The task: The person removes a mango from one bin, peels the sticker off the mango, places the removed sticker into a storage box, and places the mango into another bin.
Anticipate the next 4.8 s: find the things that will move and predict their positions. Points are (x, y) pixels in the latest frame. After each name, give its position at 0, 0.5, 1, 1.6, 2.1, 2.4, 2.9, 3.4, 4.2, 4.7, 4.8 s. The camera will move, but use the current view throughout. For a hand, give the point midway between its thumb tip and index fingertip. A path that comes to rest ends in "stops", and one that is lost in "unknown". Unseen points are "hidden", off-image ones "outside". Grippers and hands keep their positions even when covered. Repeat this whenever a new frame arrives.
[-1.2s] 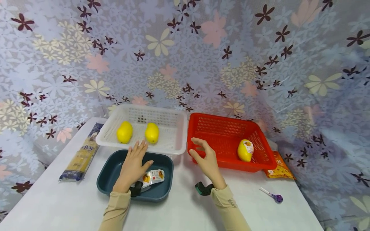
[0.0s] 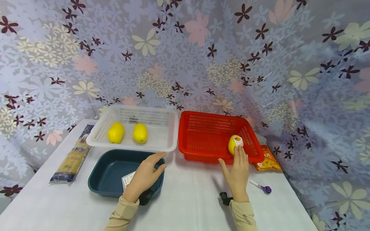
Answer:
yellow mango: (235, 145) (235, 145) (235, 145) (235, 145) (235, 145) (235, 145) (235, 145) (238, 146) (233, 129) (227, 132) (224, 135)
white mango sticker: (238, 141) (238, 141) (238, 141) (238, 141) (238, 141) (238, 141) (238, 141) (240, 141) (232, 123) (225, 127) (222, 129)
left hand: (171, 158) (181, 161) (205, 145) (228, 121) (232, 122) (240, 123) (241, 132) (244, 139) (240, 120) (235, 124) (232, 126)
right hand: (231, 152) (238, 155) stops

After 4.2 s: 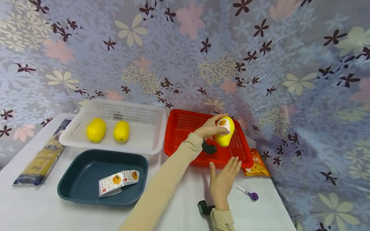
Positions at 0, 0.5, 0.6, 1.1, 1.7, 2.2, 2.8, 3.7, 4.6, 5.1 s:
yellow mango: (224, 132) (217, 136) (214, 139) (196, 156) (174, 180) (172, 185) (171, 186) (176, 188) stops
white mango sticker: (224, 125) (216, 130) (213, 133) (193, 151) (172, 175) (171, 180) (170, 180) (176, 182) (177, 185) (178, 187)
left hand: (232, 123) (226, 128) (223, 130) (205, 147) (183, 170) (182, 175) (180, 176) (176, 181) (177, 182) (181, 184)
right hand: (226, 159) (227, 159) (227, 159) (227, 159) (226, 159) (197, 162) (179, 181) (180, 183) stops

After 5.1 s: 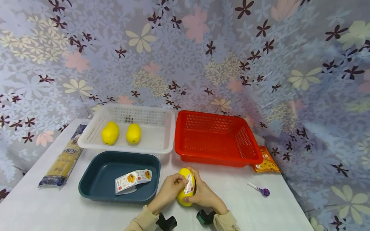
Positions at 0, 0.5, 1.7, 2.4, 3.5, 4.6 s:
yellow mango: (186, 187) (189, 202) (185, 195) (185, 194) (189, 191) (189, 191)
white mango sticker: (189, 184) (187, 184) (189, 175) (144, 156) (104, 150) (110, 152)
bunch of stuck-together mango stickers: (133, 180) (133, 180) (133, 180) (133, 180) (129, 181) (124, 188)
left hand: (192, 181) (191, 177) (189, 171) (144, 155) (105, 144) (115, 148)
right hand: (190, 182) (193, 179) (189, 185) (187, 187) (136, 171) (124, 185)

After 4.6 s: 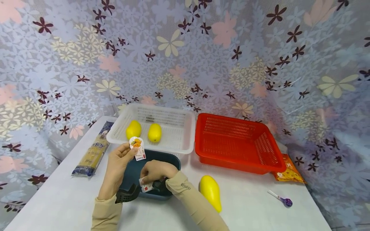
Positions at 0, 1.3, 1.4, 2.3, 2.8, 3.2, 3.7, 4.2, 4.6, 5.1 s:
white mango sticker: (138, 148) (165, 155) (164, 155) (168, 156) (168, 157) (159, 161) (148, 163) (143, 168) (117, 172) (117, 172)
bunch of stuck-together mango stickers: (148, 184) (168, 168) (168, 168) (167, 173) (168, 171) (164, 174) (152, 178) (154, 175) (151, 177) (151, 177)
left hand: (142, 145) (166, 150) (166, 150) (166, 150) (173, 155) (164, 153) (151, 158) (147, 159) (153, 152) (156, 149)
right hand: (148, 181) (173, 162) (173, 162) (175, 163) (176, 163) (170, 169) (170, 165) (201, 168) (210, 181) (205, 185)

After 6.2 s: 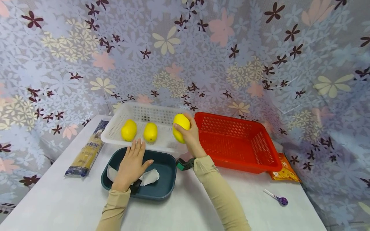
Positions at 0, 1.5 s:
yellow mango: (182, 128) (173, 134)
right hand: (184, 120) (236, 153)

